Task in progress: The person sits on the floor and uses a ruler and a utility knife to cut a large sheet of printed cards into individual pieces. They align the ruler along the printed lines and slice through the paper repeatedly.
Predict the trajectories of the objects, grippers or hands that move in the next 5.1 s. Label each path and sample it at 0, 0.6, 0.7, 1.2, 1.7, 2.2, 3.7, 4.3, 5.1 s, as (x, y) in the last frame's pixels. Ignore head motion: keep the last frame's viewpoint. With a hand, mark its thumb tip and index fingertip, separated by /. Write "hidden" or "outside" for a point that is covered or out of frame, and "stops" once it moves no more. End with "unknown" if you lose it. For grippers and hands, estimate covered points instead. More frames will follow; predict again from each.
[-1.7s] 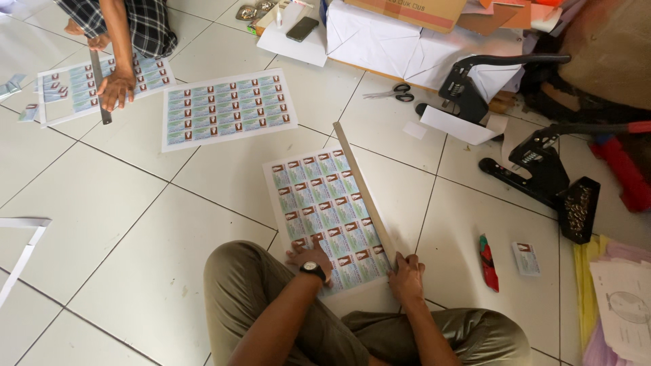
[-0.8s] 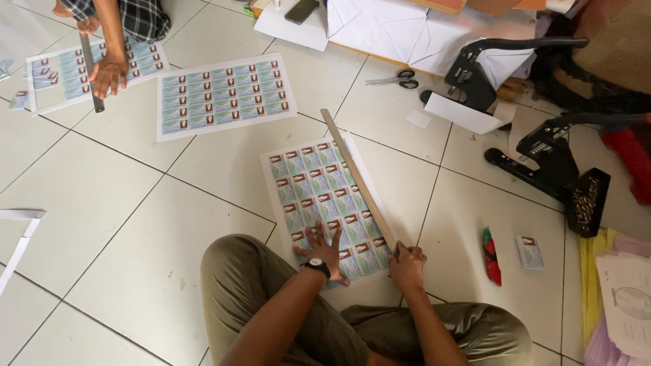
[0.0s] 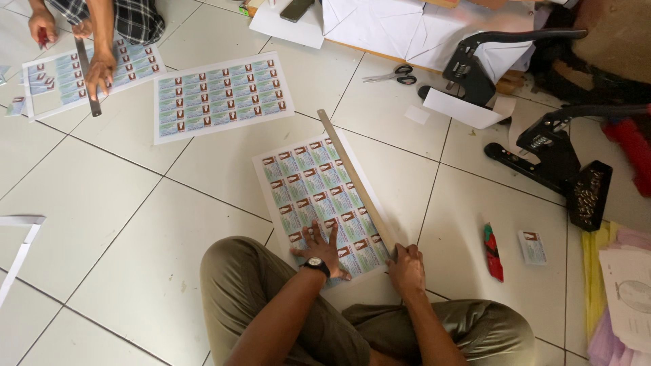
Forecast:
left hand: (348, 279)/(334, 226) (348, 278)/(335, 225) (348, 278)/(335, 225) (348, 277)/(335, 225) (348, 277)/(336, 225) (348, 277)/(335, 225) (356, 232)/(352, 206) (360, 200)/(366, 193) (358, 198)/(363, 192)
right hand: (389, 262)/(398, 246) (393, 266)/(402, 254) (395, 269)/(405, 256) (397, 274)/(408, 260) (398, 272)/(409, 258) (396, 273)/(408, 259) (397, 275)/(408, 259) (398, 278)/(402, 260) (396, 275)/(399, 258)

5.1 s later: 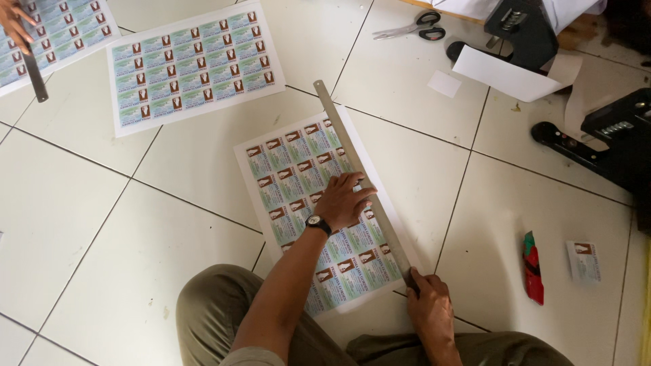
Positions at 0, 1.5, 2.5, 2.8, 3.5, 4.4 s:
right hand: (411, 291)/(415, 269) (409, 292)/(415, 269) (409, 292)/(414, 269) (411, 295)/(421, 277) stops

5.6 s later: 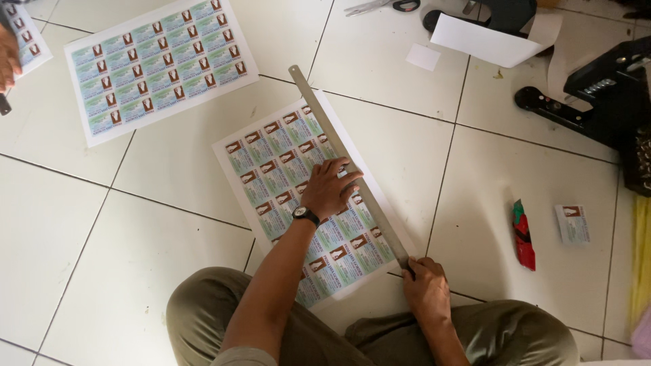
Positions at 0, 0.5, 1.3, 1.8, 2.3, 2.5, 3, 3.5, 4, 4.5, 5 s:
red and green utility knife: (523, 235) (523, 235) (523, 235) (523, 235) (523, 235) (523, 235) (523, 235) (523, 235) (514, 215) (358, 116) (328, 110)
left hand: (354, 186)/(359, 176) (356, 186)/(359, 167) (356, 176)/(332, 130) (347, 168)/(322, 116) (347, 168)/(321, 115) (347, 168)/(322, 116) (348, 172)/(322, 116) (345, 173)/(321, 120) (348, 174)/(324, 121) (349, 173)/(322, 119) (346, 161)/(322, 117)
right hand: (406, 273)/(411, 260) (406, 273)/(410, 259) (406, 271)/(409, 260) (406, 274)/(410, 264) (407, 274)/(411, 261) (407, 275)/(411, 262) (407, 275)/(412, 265) (463, 250)/(478, 237) (510, 228)/(521, 221) (358, 124)/(361, 109) (328, 114)/(326, 99)

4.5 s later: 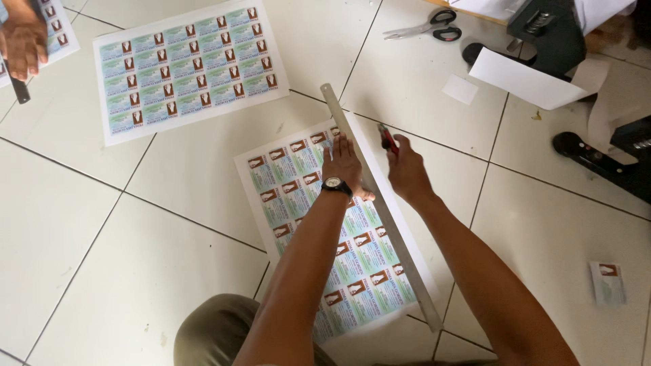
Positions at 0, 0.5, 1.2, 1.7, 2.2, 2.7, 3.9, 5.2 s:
long steel ruler: (381, 207) (379, 207) (379, 207) (377, 202) (372, 198) (371, 191) (376, 199) (376, 204)
red and green utility knife: (391, 145) (357, 133) (353, 134) (356, 140) (369, 175) (392, 224) (441, 320) (441, 299)
left hand: (373, 202)/(350, 142) (371, 188)/(350, 141) (372, 198)/(353, 141) (372, 198)/(350, 144) (354, 172)/(348, 143) (371, 204)/(347, 142) (369, 201)/(342, 141) (372, 201)/(343, 154)
right hand: (391, 154)/(395, 138) (358, 139)/(356, 122) (357, 141)/(352, 125) (361, 146)/(356, 131) (373, 182)/(367, 163) (397, 238)/(393, 212) (450, 344)/(443, 309) (425, 320)/(444, 315)

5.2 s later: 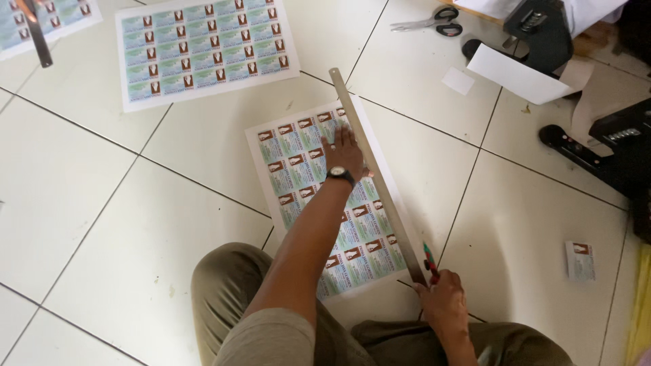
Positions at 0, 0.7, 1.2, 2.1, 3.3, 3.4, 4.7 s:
red and green utility knife: (432, 268) (413, 268) (411, 270) (404, 279) (399, 274) (399, 275) (399, 282)
large sheet of printed cards: (332, 200) (343, 203) (353, 198) stops
left hand: (374, 174)/(350, 129) (367, 195)/(349, 152) (368, 167)/(352, 140) (372, 162)/(361, 138) stops
right hand: (416, 286)/(434, 283) (411, 283)/(419, 268) (412, 286)/(418, 270) (412, 295)/(414, 282) stops

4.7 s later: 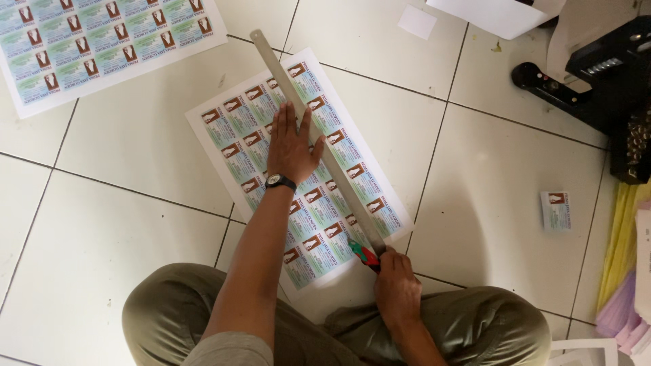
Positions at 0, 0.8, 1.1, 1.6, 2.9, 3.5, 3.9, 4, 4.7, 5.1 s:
left hand: (324, 136)/(308, 106) (324, 135)/(307, 106) (324, 136)/(307, 107) (324, 136)/(307, 107) (324, 136)/(300, 106) (327, 159)/(301, 103) (321, 164)/(300, 102) stops

